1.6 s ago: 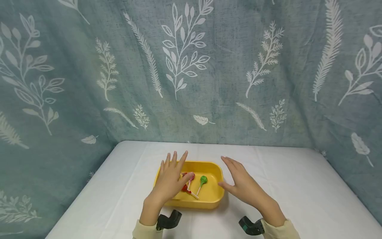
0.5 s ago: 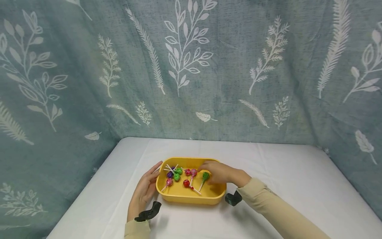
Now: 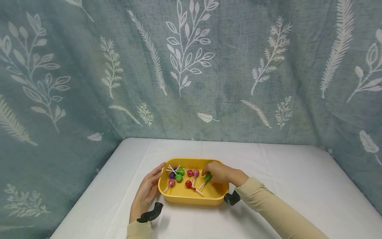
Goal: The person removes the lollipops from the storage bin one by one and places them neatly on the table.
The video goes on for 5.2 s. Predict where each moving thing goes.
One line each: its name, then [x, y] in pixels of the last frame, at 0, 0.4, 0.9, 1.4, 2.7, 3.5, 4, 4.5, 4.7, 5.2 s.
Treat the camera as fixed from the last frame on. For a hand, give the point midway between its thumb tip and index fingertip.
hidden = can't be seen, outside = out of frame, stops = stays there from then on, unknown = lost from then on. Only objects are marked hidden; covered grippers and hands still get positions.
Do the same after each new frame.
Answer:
green lollipop: [207, 178] [206, 181] [205, 176] [217, 161] [243, 174] [241, 178] [241, 178] [242, 181] stops
right hand: [210, 177] [210, 178] [210, 175] [221, 162] [247, 174] [244, 179] [245, 178] [248, 176] [248, 175] [229, 166]

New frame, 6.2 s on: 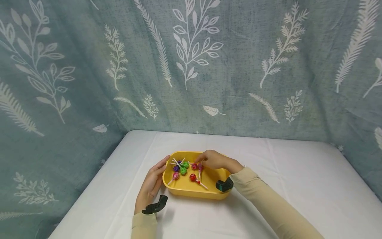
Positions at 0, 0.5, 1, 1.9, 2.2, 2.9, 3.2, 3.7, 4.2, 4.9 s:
pink lollipop: [201, 168] [201, 172] [200, 171] [203, 166] [209, 163] [221, 158] [229, 160] [243, 163] [248, 164] [257, 172]
right hand: [203, 161] [204, 165] [203, 168] [208, 166] [213, 162] [225, 156] [232, 156] [247, 160] [252, 161] [260, 169]

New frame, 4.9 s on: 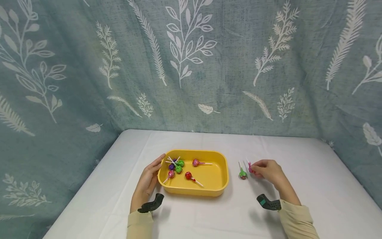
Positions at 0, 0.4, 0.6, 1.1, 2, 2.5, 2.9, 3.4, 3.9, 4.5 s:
right hand: [254, 165] [254, 169] [254, 169] [253, 171] [256, 169] [257, 161] [246, 157] [221, 155] [203, 159] [200, 161]

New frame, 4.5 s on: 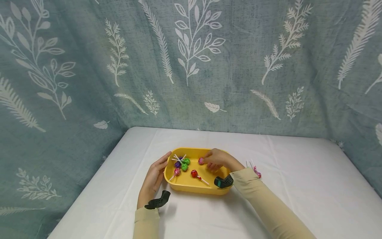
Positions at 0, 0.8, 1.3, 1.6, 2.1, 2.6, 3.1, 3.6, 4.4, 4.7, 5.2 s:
pink lollipop: [202, 161] [201, 168] [208, 175] [208, 176] [209, 174] [213, 168] [220, 167] [231, 167] [250, 164] [255, 164] [264, 167]
right hand: [206, 159] [207, 164] [207, 168] [207, 171] [209, 168] [213, 163] [220, 161] [232, 160] [250, 156] [254, 156] [264, 161]

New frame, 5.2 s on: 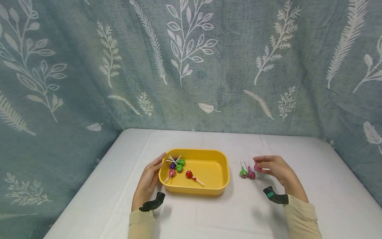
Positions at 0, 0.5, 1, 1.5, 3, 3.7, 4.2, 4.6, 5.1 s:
right hand: [257, 160] [260, 165] [260, 167] [259, 167] [254, 159] [214, 156] [189, 156] [183, 161] [181, 162]

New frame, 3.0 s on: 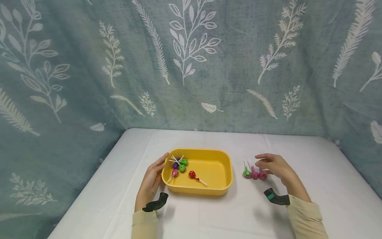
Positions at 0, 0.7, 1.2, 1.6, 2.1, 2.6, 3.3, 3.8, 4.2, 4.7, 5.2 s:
green lollipop: [182, 168] [182, 168] [182, 168] [182, 168] [182, 168] [180, 171] [178, 172] [182, 167] [190, 166] [206, 165] [224, 165]
right hand: [257, 159] [217, 156] [192, 156] [185, 161] [184, 162] [184, 165] [181, 165] [185, 162] [193, 160] [207, 159] [224, 159]

